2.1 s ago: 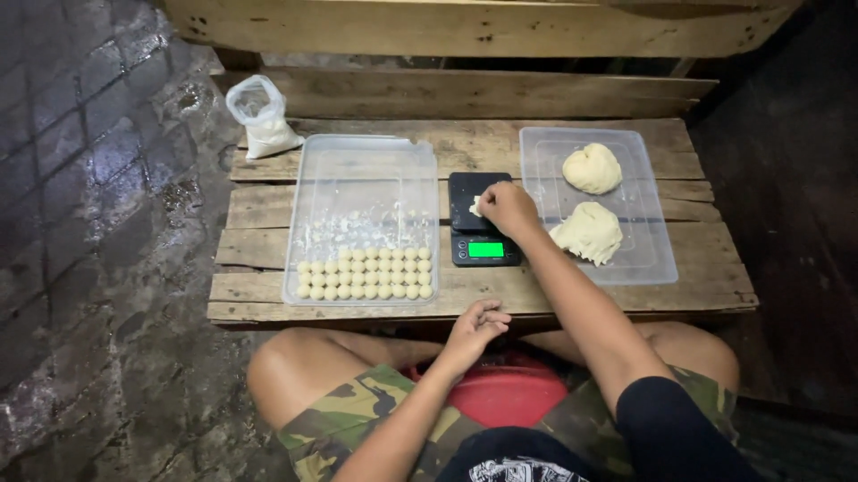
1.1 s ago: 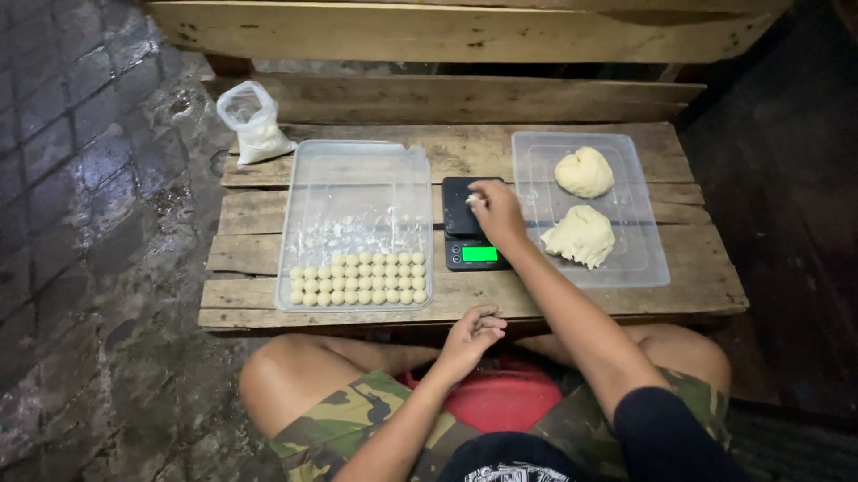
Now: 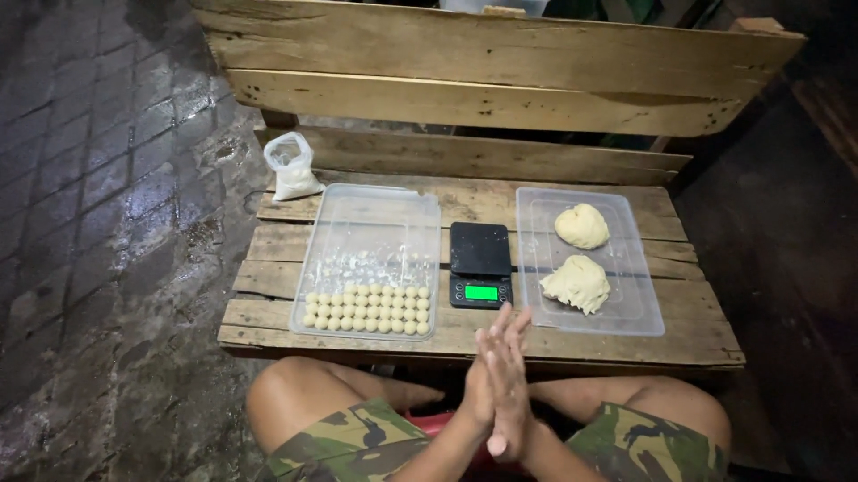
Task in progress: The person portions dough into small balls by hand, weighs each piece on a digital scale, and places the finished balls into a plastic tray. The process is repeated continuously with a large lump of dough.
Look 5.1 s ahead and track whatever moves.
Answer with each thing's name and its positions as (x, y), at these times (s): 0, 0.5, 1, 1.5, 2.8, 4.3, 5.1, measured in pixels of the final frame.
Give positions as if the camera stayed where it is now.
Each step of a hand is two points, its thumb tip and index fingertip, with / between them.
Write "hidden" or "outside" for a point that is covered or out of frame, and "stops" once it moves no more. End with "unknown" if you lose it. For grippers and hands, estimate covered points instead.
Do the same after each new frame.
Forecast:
small dough ball: hidden hidden hidden (363, 308) hidden (342, 289) (342, 289)
left hand: (486, 340)/(511, 313) (501, 350)/(524, 329) (494, 412)/(497, 360) (365, 305)/(374, 295) (365, 294)/(365, 284) (555, 332)/(552, 330) (557, 327)/(552, 330)
right hand: (506, 443)/(494, 344) (513, 408)/(521, 326) (499, 378)/(517, 322) (552, 331)/(576, 301) (566, 306)/(580, 289) (562, 304)/(562, 301) (573, 307)/(572, 303)

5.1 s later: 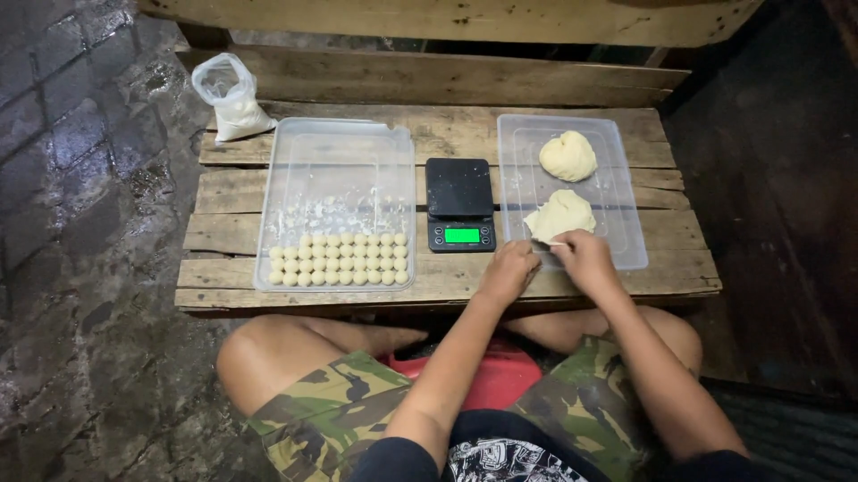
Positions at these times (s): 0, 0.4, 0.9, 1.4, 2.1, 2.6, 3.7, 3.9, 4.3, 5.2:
small dough ball: (556, 245) (576, 235) (478, 294) (453, 214) (459, 206) (462, 201) (461, 199) (460, 199) (473, 197) (475, 195)
left hand: (538, 266)/(533, 269) (535, 271)/(534, 265) (479, 294)/(484, 287) (451, 209)/(449, 206) (471, 212)/(476, 190) (527, 267)/(523, 273) (522, 278)/(519, 268) (526, 280)/(521, 259) (524, 280)/(521, 273) (522, 272)/(522, 270)
right hand: (555, 245)/(554, 241) (574, 233)/(577, 210) (501, 308)/(499, 267) (532, 275)/(547, 250) (542, 253)/(555, 238) (541, 234)/(547, 234) (465, 195)/(467, 194) (464, 197)/(466, 196) (479, 198)/(477, 192) (541, 232)/(544, 234)

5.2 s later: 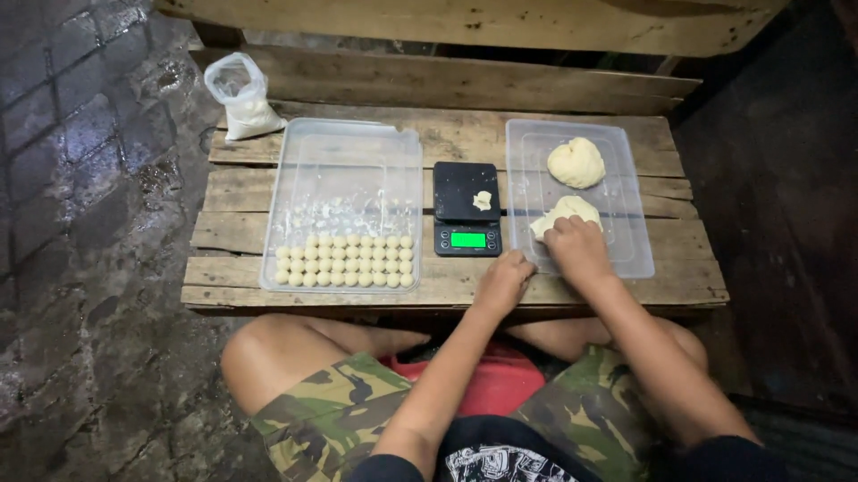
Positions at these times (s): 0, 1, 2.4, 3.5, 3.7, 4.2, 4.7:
small dough ball: (483, 201) (483, 201) (479, 202) (465, 201) stops
left hand: (527, 278)/(528, 276) (541, 276)/(532, 279) (535, 278)/(529, 274) (537, 277)/(531, 277) (536, 275)/(532, 276) (537, 274)/(532, 276) (522, 326)/(518, 321)
right hand: (548, 239)/(551, 241) (541, 244)/(541, 232) (482, 198)/(482, 196) (512, 210)/(516, 209) (537, 238)/(543, 237) (549, 241)/(551, 243) (477, 208)/(478, 192)

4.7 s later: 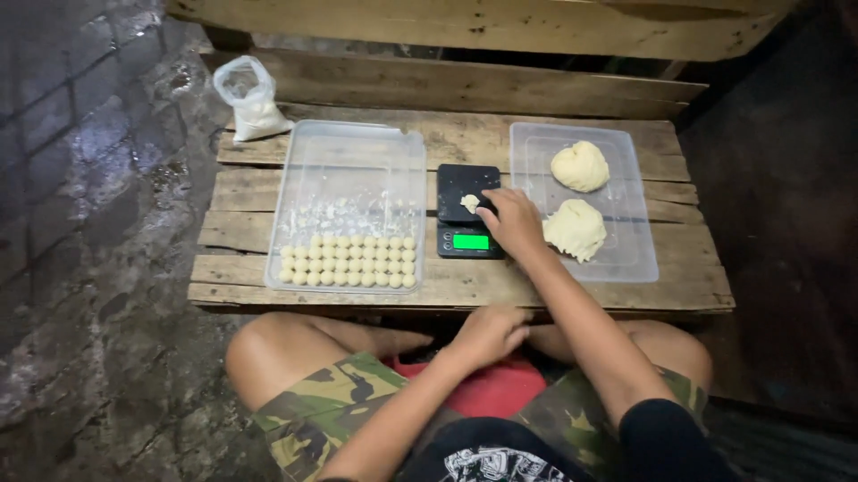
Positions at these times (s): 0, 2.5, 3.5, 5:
left hand: (526, 328)/(522, 324) (497, 332)/(523, 299) (505, 321)/(515, 299) (479, 345)/(480, 314)
right hand: (482, 210)/(483, 194) (511, 404)/(522, 316) (501, 363)/(515, 287) (488, 361)/(507, 300)

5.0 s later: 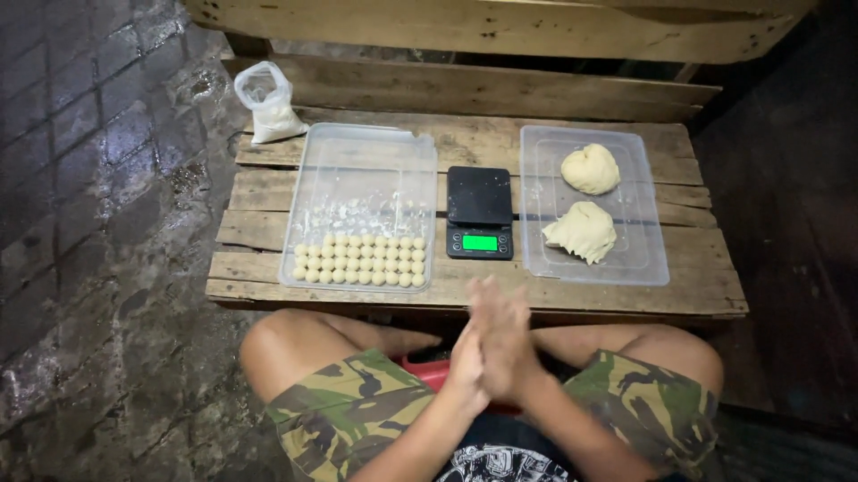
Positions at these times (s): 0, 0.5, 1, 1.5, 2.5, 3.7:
small dough ball: hidden hidden (304, 222) (308, 228) (316, 238) (316, 238)
left hand: (485, 343)/(487, 312) (380, 281)/(384, 270) (308, 220)/(303, 224) (315, 230)/(308, 234) (551, 275)/(546, 283) (549, 277)/(547, 276)
right hand: (494, 356)/(514, 296) (529, 342)/(545, 291) (522, 320)/(537, 282) (557, 282)/(572, 258) (553, 247)/(554, 246) (597, 253)/(596, 250)

